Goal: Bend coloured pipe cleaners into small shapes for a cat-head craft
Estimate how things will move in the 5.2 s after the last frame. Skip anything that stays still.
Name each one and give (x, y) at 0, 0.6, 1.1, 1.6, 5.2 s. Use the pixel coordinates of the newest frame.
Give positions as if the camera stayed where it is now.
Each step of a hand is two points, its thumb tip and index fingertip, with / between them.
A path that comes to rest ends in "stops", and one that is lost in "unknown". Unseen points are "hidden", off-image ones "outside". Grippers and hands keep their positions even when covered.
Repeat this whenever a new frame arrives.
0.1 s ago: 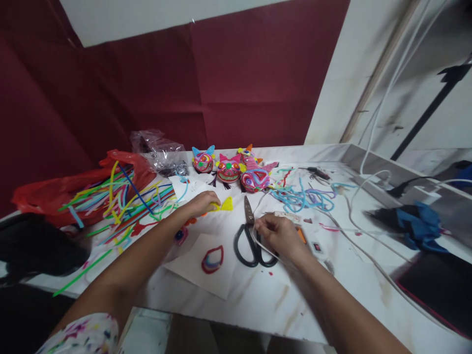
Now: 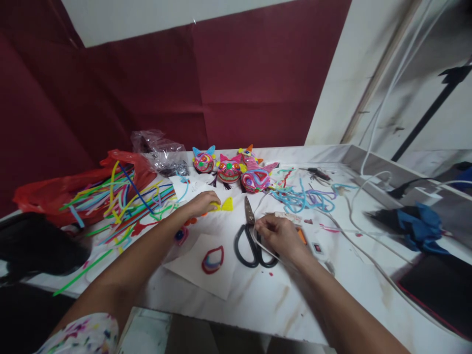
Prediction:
yellow felt triangle: (215, 206) (204, 202) (198, 201) hidden (197, 203)
left hand: (216, 206)/(222, 207) (204, 205)/(204, 204) (201, 198)/(200, 198) (216, 207)/(219, 208) (227, 209)/(229, 207)

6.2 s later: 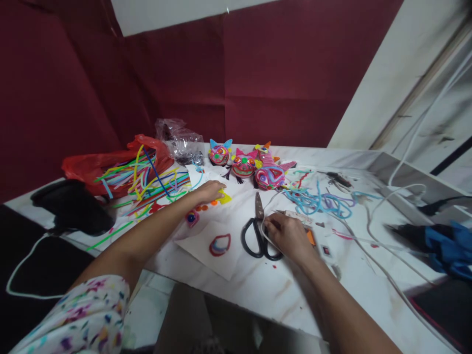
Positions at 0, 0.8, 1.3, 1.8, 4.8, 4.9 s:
yellow felt triangle: (225, 199) (226, 200) (218, 182) (224, 187) (225, 193) (225, 193)
left hand: (223, 195)/(226, 190) (224, 202)/(224, 197) (223, 178)/(217, 181) (230, 184)/(224, 188) (208, 230)/(212, 227) (211, 234)/(213, 228)

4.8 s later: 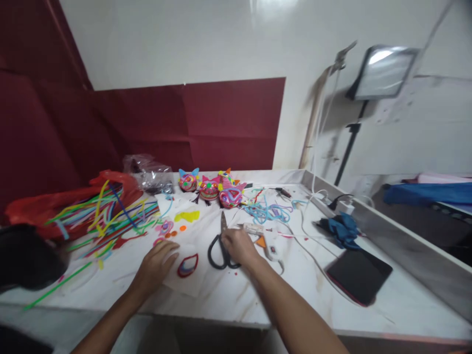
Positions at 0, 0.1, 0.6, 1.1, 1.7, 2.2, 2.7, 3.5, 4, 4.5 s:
red and blue teardrop pipe cleaner shape: (188, 265) (188, 265) (191, 267) (186, 269) (185, 268) (183, 270) (183, 270) (192, 274) stops
white paper sheet: (183, 271) (183, 271) (185, 280) (181, 275) (181, 275) (178, 275) (180, 274) (184, 280) stops
pink pipe cleaner coil with dark blue centre: (159, 242) (159, 242) (159, 242) (159, 242) (159, 242) (158, 250) (163, 247) (170, 251) (166, 241) hidden
left hand: (177, 254)/(181, 251) (180, 258)/(183, 253) (190, 272)/(190, 261) (171, 232)/(168, 229) (164, 229)/(160, 215) (163, 246)/(159, 246) (170, 248)/(167, 243) (174, 255)/(181, 246) (169, 247)/(178, 237) (178, 226)/(181, 220)
right hand: (227, 239)/(223, 243) (227, 240)/(223, 244) (213, 249)/(208, 250) (202, 266)/(199, 270) (199, 257)/(194, 262) (190, 258)/(185, 264) (192, 264)/(190, 272) (195, 266)/(192, 269) (197, 268)/(195, 273) (198, 268)/(197, 272)

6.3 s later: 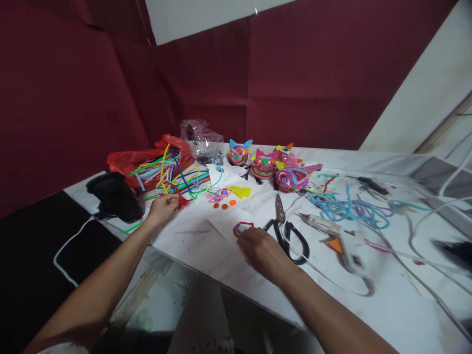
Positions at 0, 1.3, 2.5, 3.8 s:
red branched pipe cleaner piece: hidden (235, 237) (257, 204) (252, 215)
right hand: (242, 245)/(241, 250) (247, 229)/(241, 230) (266, 208)/(270, 209) (256, 222)/(252, 223)

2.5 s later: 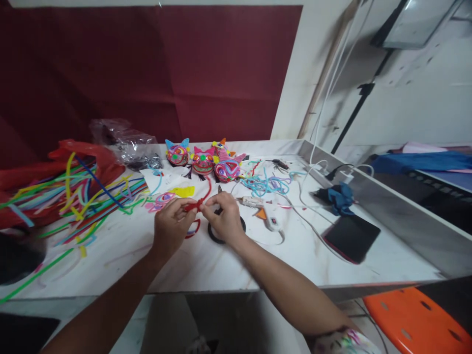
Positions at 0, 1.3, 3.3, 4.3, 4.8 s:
red branched pipe cleaner piece: (197, 205) (197, 216) (137, 215) stops
light blue pipe cleaner: hidden hidden (256, 154) (205, 208) (204, 233)
left hand: (196, 210)/(195, 203) (190, 220)/(191, 224) (186, 199)/(189, 202) (190, 200)/(187, 192) (190, 238)/(201, 237)
right hand: (203, 206)/(206, 205) (197, 222)/(193, 225) (254, 158)/(258, 163) (219, 214)/(215, 221) (216, 232)/(210, 243)

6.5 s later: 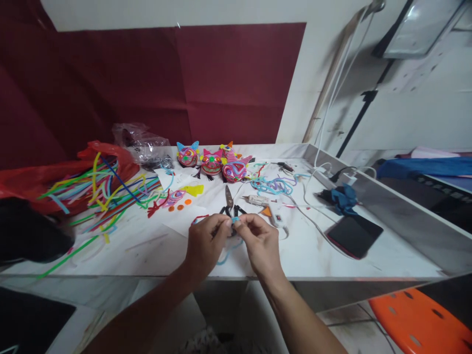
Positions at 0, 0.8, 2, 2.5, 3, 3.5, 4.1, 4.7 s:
light blue pipe cleaner: (234, 222) (234, 222) (245, 218) (236, 217) (209, 201) stops
black smartphone with red edge: (354, 235) (354, 235) (354, 235) (354, 235) hidden hidden (348, 224) (328, 210)
left hand: (229, 221)/(231, 229) (230, 221)/(233, 223) (241, 221)/(243, 225) (233, 213)/(232, 219) (205, 197)/(206, 202) stops
right hand: (235, 221)/(236, 225) (238, 223)/(230, 224) (248, 224)/(243, 229) (295, 213)/(299, 206) unknown

